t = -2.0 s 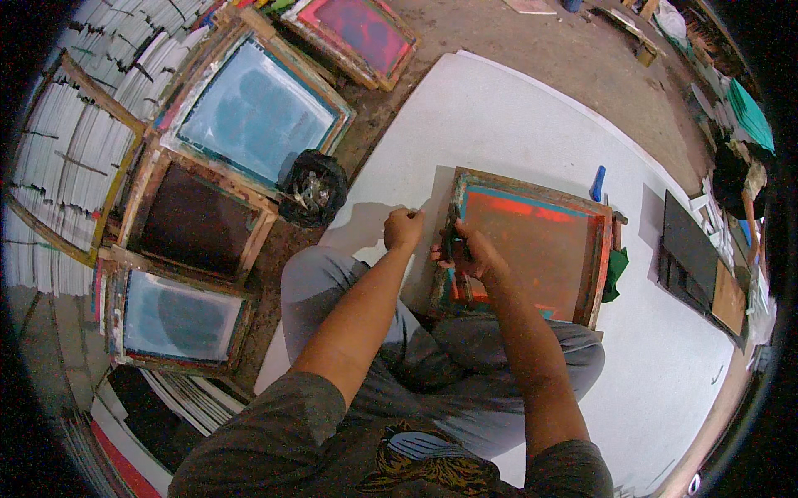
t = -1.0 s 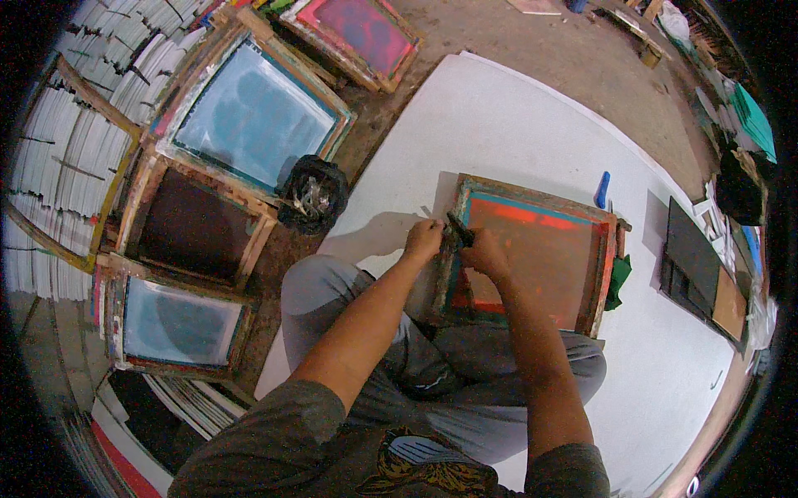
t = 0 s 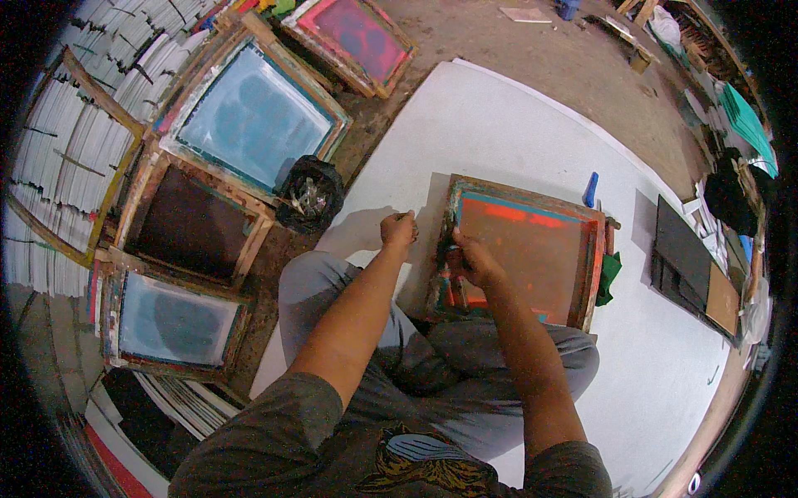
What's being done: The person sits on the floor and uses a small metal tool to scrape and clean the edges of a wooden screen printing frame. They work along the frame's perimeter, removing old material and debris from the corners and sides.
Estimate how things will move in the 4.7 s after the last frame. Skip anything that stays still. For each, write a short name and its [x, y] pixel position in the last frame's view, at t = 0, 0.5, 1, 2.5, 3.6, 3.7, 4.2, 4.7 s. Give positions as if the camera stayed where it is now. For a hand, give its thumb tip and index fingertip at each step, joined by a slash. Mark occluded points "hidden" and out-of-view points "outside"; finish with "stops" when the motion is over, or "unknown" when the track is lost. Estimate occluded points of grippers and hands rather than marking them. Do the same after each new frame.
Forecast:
dark metal pliers: [451, 239] [453, 239] [457, 232] [455, 230] [461, 234] [460, 233] stops
left hand: [412, 211]/[413, 219] [437, 223]/[433, 232] [440, 226]/[435, 233] [433, 225]/[434, 228] [419, 221]/[412, 219] [420, 220]/[413, 218] [449, 217]/[441, 213] [432, 210]/[425, 214]
right hand: [456, 229]/[444, 243] [456, 227]/[446, 241] [451, 248]/[455, 249] [452, 244]/[461, 250] [461, 235]/[460, 246] [462, 233]/[460, 246] [469, 221]/[461, 237] [463, 225]/[459, 240]

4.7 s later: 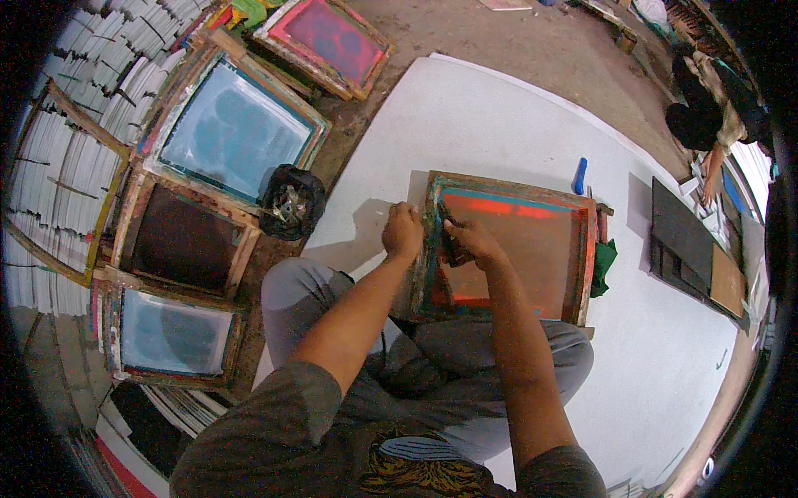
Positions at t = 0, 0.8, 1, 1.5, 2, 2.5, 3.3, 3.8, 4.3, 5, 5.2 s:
left hand: [417, 208]/[410, 213] [430, 232]/[424, 230] [433, 239]/[426, 228] [437, 250]/[431, 228] [418, 213]/[418, 227] [404, 218]/[400, 224] [430, 232]/[427, 232] [428, 233]/[424, 231] [430, 234]/[424, 230] [428, 230]/[423, 228] [414, 212]/[418, 218]
right hand: [447, 222]/[445, 238] [445, 223]/[440, 238] [439, 233]/[441, 241] [448, 256]/[453, 255] [441, 251]/[448, 242] [440, 222]/[434, 239] [442, 224]/[443, 236] [440, 242]/[446, 244] [447, 243]/[453, 247] [446, 240]/[457, 233] [438, 244]/[447, 235]

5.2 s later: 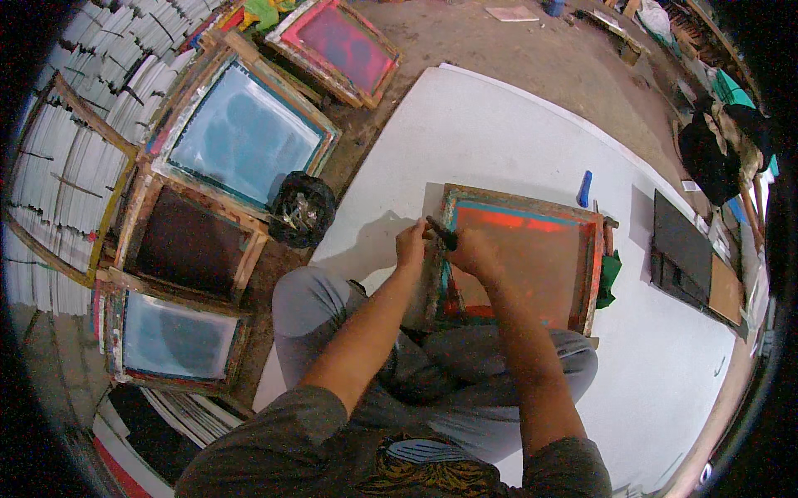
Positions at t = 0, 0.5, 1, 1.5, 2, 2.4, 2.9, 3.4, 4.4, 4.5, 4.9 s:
dark metal pliers: [445, 237] [444, 234] [458, 231] [465, 233] [461, 229] [459, 231] [445, 243] [451, 234] [457, 228] stops
left hand: [424, 222]/[427, 228] [402, 226]/[402, 230] [403, 228]/[398, 234] [446, 240]/[439, 236] [439, 243]/[437, 239] [437, 234]/[435, 237] [415, 221]/[419, 226] [412, 227]/[409, 230] [439, 245]/[433, 243] stops
right hand: [448, 254]/[457, 246] [443, 236]/[447, 252] [457, 227]/[454, 244] [463, 226]/[458, 242] [453, 251]/[458, 252] [460, 248]/[463, 241] [440, 245]/[447, 254] [454, 220]/[441, 237] [455, 249]/[459, 251] stops

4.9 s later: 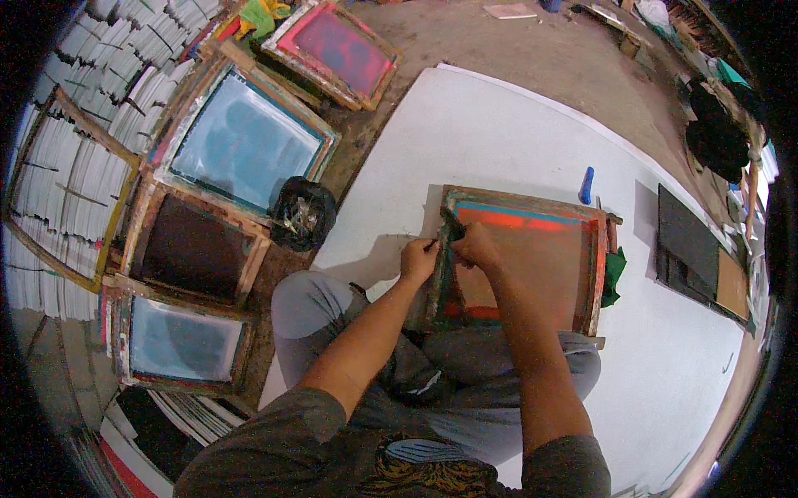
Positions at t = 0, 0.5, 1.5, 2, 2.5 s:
left hand: [438, 242]/[434, 240] [425, 221]/[432, 229] [434, 235]/[429, 238] [441, 241]/[434, 239] [431, 228]/[429, 233]
right hand: [455, 247]/[460, 248] [453, 255]/[461, 251] [459, 213]/[450, 229] [455, 238]/[461, 240] [459, 247]/[467, 241]

